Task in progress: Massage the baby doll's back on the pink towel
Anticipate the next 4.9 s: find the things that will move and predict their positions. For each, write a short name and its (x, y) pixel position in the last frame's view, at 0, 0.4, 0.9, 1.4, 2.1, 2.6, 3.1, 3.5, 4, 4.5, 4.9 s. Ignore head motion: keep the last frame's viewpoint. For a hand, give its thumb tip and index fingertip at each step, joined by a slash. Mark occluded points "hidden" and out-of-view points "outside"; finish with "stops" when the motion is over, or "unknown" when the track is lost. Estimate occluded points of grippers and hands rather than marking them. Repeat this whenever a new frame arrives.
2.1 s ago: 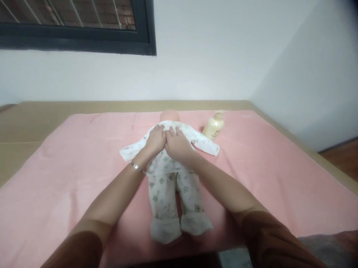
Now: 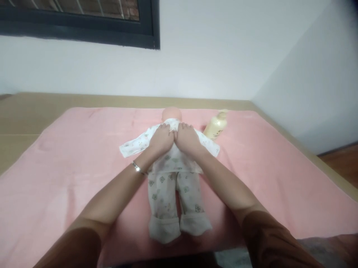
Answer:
left hand: (170, 132)/(171, 131) (167, 131)/(165, 129) (166, 127)/(167, 125) (172, 134)/(172, 126) (165, 128)/(165, 124) (166, 129)/(164, 122) (166, 126)/(165, 122) (174, 137)/(172, 127) (168, 130)/(167, 123) (172, 134)/(171, 125) (166, 128)/(167, 123)
right hand: (175, 132)/(178, 126) (172, 131)/(173, 123) (170, 134)/(170, 124) (175, 127)/(179, 120) (172, 128)/(177, 120) (171, 130)/(175, 120) unknown

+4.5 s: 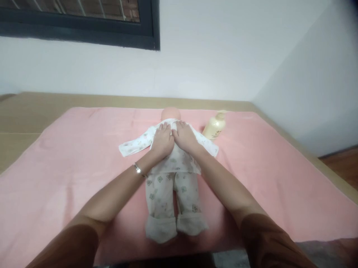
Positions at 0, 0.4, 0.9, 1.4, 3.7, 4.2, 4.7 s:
left hand: (170, 134)/(170, 125) (165, 128)/(166, 124) (170, 136)/(171, 126) (166, 129)/(165, 123) unknown
right hand: (174, 130)/(176, 124) (168, 139)/(167, 128) (174, 128)/(174, 121) (169, 136)/(169, 126) (175, 127)/(162, 117) (278, 91)/(279, 61) (217, 96)/(217, 92)

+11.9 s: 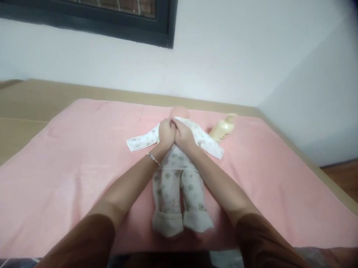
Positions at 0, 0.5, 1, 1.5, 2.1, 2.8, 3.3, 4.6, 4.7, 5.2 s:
left hand: (173, 123)/(177, 124) (173, 126)/(177, 122) (174, 126)/(177, 122) (170, 126)/(175, 121) (170, 126)/(174, 121) (170, 127)/(174, 121) (173, 126)/(175, 121) (175, 125)/(175, 125) (176, 126)/(175, 127) (177, 127)/(175, 131)
right hand: (178, 127)/(170, 116) (183, 124)/(179, 120) (184, 125)/(183, 118) (177, 129)/(174, 121) (176, 131)/(173, 122) (179, 128)/(180, 119) (179, 128)/(179, 119) (179, 129)/(185, 122) (180, 127)/(186, 123) (181, 129)/(184, 131)

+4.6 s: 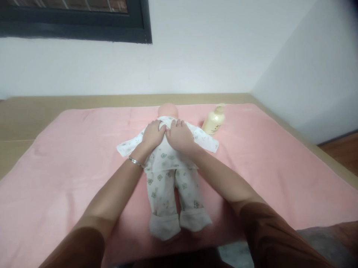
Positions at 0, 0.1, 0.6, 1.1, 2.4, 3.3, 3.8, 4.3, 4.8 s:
left hand: (164, 125)/(165, 125) (165, 126)/(164, 127) (166, 127)/(166, 131) (169, 135)/(169, 134) (167, 127)/(166, 126) stops
right hand: (168, 129)/(174, 121) (169, 127)/(175, 121) (170, 129)/(174, 130) (173, 123)/(176, 128) (172, 125)/(173, 124) stops

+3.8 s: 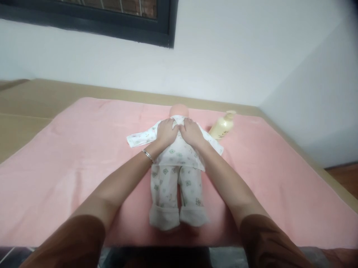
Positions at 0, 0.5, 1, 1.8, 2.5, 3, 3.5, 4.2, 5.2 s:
left hand: (176, 125)/(176, 124) (175, 125)/(177, 126) (176, 126)/(174, 126) (175, 125)/(173, 125) (174, 124)/(176, 126) (177, 129)/(176, 133) (176, 124)/(175, 125) stops

